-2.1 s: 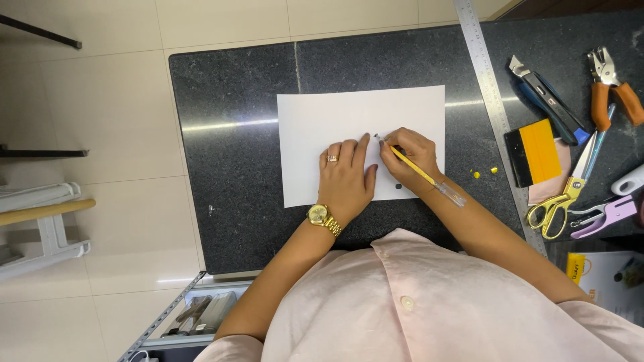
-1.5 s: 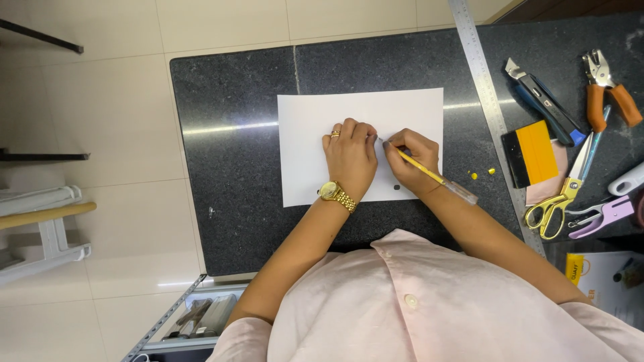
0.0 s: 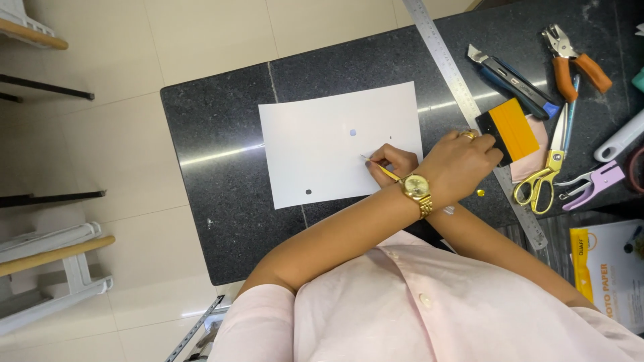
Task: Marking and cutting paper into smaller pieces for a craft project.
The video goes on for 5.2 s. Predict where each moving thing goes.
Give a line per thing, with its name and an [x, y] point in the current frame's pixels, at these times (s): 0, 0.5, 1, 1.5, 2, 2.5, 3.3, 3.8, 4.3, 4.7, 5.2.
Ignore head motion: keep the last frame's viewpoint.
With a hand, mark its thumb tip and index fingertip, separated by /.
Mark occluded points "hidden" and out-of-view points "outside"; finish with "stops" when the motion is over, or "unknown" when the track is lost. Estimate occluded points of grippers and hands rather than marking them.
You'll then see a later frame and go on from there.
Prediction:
yellow pen-style craft knife: [399, 179] [415, 166] [379, 178] [376, 179] [374, 183] [374, 183] [379, 178] [375, 182] [380, 171] [406, 178] [460, 229]
white paper sheet with holes: [342, 145] [342, 145] [358, 151] stops
left hand: [477, 161]/[487, 156] [308, 174]/[283, 147] [329, 183]/[305, 161] [330, 187]/[330, 169] [328, 185]/[322, 159] [328, 186]/[327, 157] [327, 188]/[320, 159] [327, 188]/[326, 160] [328, 175]/[324, 161] [328, 157]/[327, 156] [483, 168]/[492, 180]
right hand: [368, 161]/[370, 159] [373, 156]/[373, 152] [337, 161]/[344, 167] [334, 161]/[345, 168] [334, 162]/[343, 170] [332, 162]/[339, 170] [338, 160]/[346, 170] [334, 162]/[343, 171] [337, 159]/[342, 164] [357, 174]/[360, 174] [398, 209]/[403, 203]

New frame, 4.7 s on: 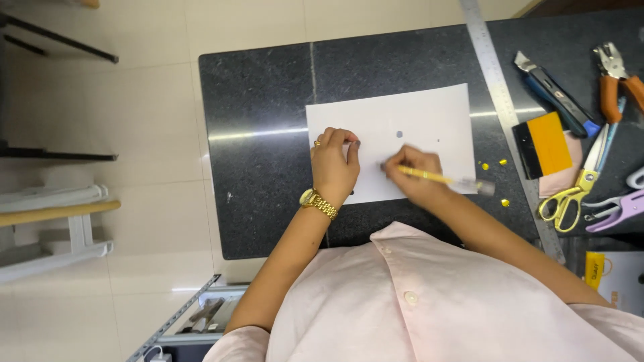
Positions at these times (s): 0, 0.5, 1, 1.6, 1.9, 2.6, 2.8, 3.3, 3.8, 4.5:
yellow pen-style craft knife: [435, 177] [482, 235] [461, 204] [371, 155] [368, 159] [361, 172] [358, 175] [365, 160] [367, 158] [366, 154]
left hand: [359, 146]/[358, 145] [515, 177]/[522, 191] [366, 151]/[381, 135] [325, 156]/[314, 138] stops
right hand: [385, 167]/[388, 168] [420, 208]/[426, 203] [409, 181]/[411, 179] [325, 147]/[333, 150] [324, 147]/[333, 151] [321, 150]/[331, 158] [322, 151]/[329, 158] [322, 146]/[331, 151] stops

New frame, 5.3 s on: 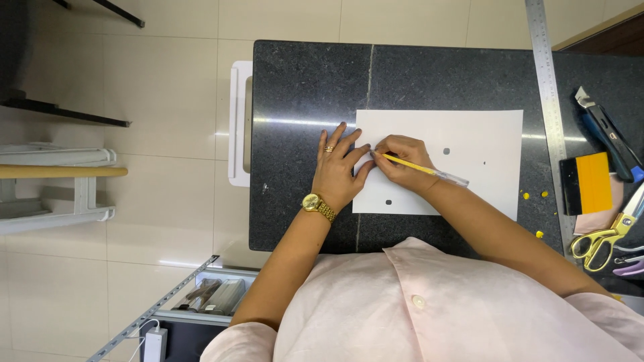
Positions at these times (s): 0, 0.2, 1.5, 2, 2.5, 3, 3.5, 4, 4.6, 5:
yellow pen-style craft knife: [419, 168] [421, 166] [422, 164] [424, 161] [428, 155] [424, 160] [423, 161] [423, 159] [432, 153] [430, 155]
left hand: [372, 162]/[368, 148] [373, 162]/[367, 146] [373, 161]/[367, 146] [373, 161]/[368, 149] [369, 155]/[366, 146] [368, 155]/[367, 147] [368, 154]/[367, 147] [368, 152]/[366, 147] [366, 150]/[363, 153] [363, 156]/[363, 154]
right hand: [373, 151]/[380, 158] [376, 151]/[383, 157] [376, 152]/[382, 158] [377, 151]/[381, 155] [380, 148]/[385, 150] [379, 149]/[383, 154] [378, 148]/[383, 153] [378, 149]/[382, 152] [385, 142]/[389, 144] [384, 142]/[388, 143]

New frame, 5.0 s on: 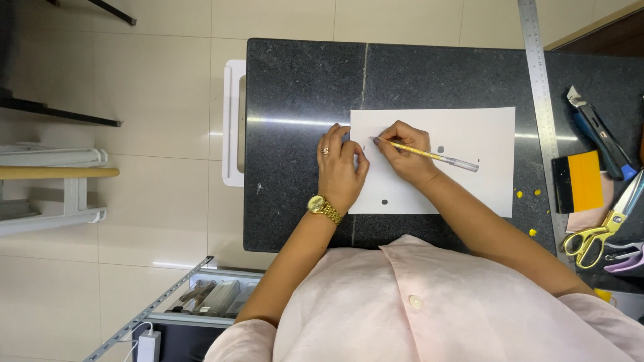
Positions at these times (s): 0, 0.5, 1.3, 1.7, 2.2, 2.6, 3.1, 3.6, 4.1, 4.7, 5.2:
yellow pen-style craft knife: [425, 154] [429, 152] [425, 154] [565, 151] [536, 215] [530, 218] stops
gold-handled scissors: [611, 221] [611, 221] [611, 221] [611, 221] [611, 221] [611, 220] [620, 225] [472, 245] [439, 222] [429, 220] [435, 215]
white paper sheet with holes: [432, 161] [432, 161] [432, 161] [432, 161] [432, 161] [430, 160] [418, 161] [404, 111] [412, 107] [399, 119] [403, 117]
left hand: [357, 155]/[357, 154] [352, 144]/[360, 146] [353, 152]/[360, 150] [380, 149]/[385, 149] [552, 188]/[549, 191] [467, 138]/[483, 107] [399, 150]/[391, 136] [371, 143]/[373, 132] [381, 136]/[385, 138] [393, 159]/[374, 147] [399, 169]/[376, 151]
right hand: [379, 141]/[383, 142] [385, 130]/[390, 133] [383, 132]/[388, 135] [495, 144]/[500, 158] [522, 226]/[532, 223] [592, 247]/[599, 241] [611, 247]/[636, 238] [487, 283]/[483, 251] [448, 253]/[440, 231] [436, 255]/[435, 231] [448, 242]/[437, 224]

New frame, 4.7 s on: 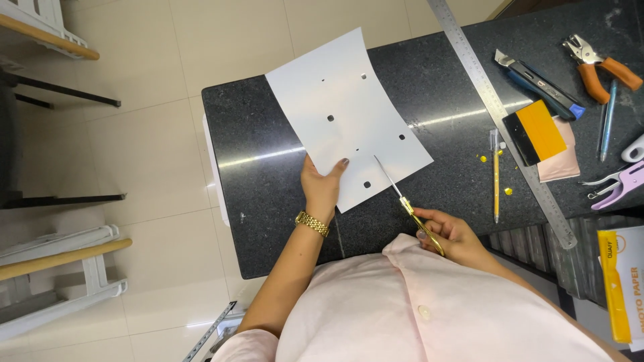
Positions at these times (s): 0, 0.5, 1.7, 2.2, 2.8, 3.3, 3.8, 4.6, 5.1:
gold-handled scissors: [406, 205] [407, 199] [401, 183] [394, 181] [392, 169] [391, 168] [393, 152] [393, 135] [389, 133]
white paper sheet with holes: [348, 121] [351, 118] [365, 128] [361, 131] [370, 140] [369, 140] [372, 140] [370, 147] [360, 157]
left hand: [346, 157]/[329, 151] [354, 164]/[331, 154] [369, 172]/[348, 165] [366, 172]/[347, 164] [371, 183]/[353, 172] [370, 183]/[352, 172] [373, 188]/[357, 175] [375, 193]/[361, 177] [374, 194]/[360, 179]
right hand: [419, 236]/[414, 214] [421, 219]/[411, 206] [408, 205]/[402, 187] [402, 211]/[401, 183] [396, 187]/[393, 171] [398, 191]/[397, 166] [402, 170]/[394, 158] [399, 157]/[396, 143] [388, 154]/[389, 140]

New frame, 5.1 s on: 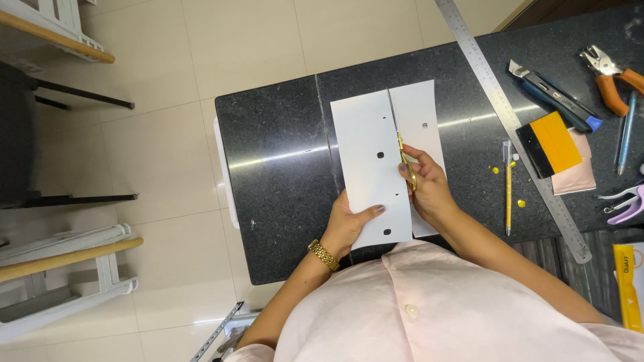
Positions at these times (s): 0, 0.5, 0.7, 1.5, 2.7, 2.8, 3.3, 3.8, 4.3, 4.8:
gold-handled scissors: [401, 144] [429, 176] [424, 210] [390, 196] [377, 194] [376, 195] [373, 191] [366, 180] [373, 175] [372, 201]
white paper sheet with holes: [370, 167] [336, 154] [325, 163] [334, 172] [335, 177] [333, 177] [338, 183] [324, 192] [296, 164] [299, 141]
left hand: [385, 206]/[371, 190] [325, 184]/[324, 178] [318, 181]/[322, 171] [324, 190]/[329, 175] [325, 199]/[330, 189] [324, 199]/[329, 189] [328, 204]/[331, 193] [294, 189]/[300, 180] [289, 193]/[285, 163] [315, 170]/[290, 148]
right hand: [399, 165]/[400, 151] [449, 200]/[436, 182] [451, 229]/[432, 211] [410, 217]/[398, 201] [399, 220]/[387, 200] [398, 222]/[386, 199] [391, 216]/[379, 195] [382, 204]/[374, 188] [390, 198]/[382, 182] [392, 227]/[377, 199]

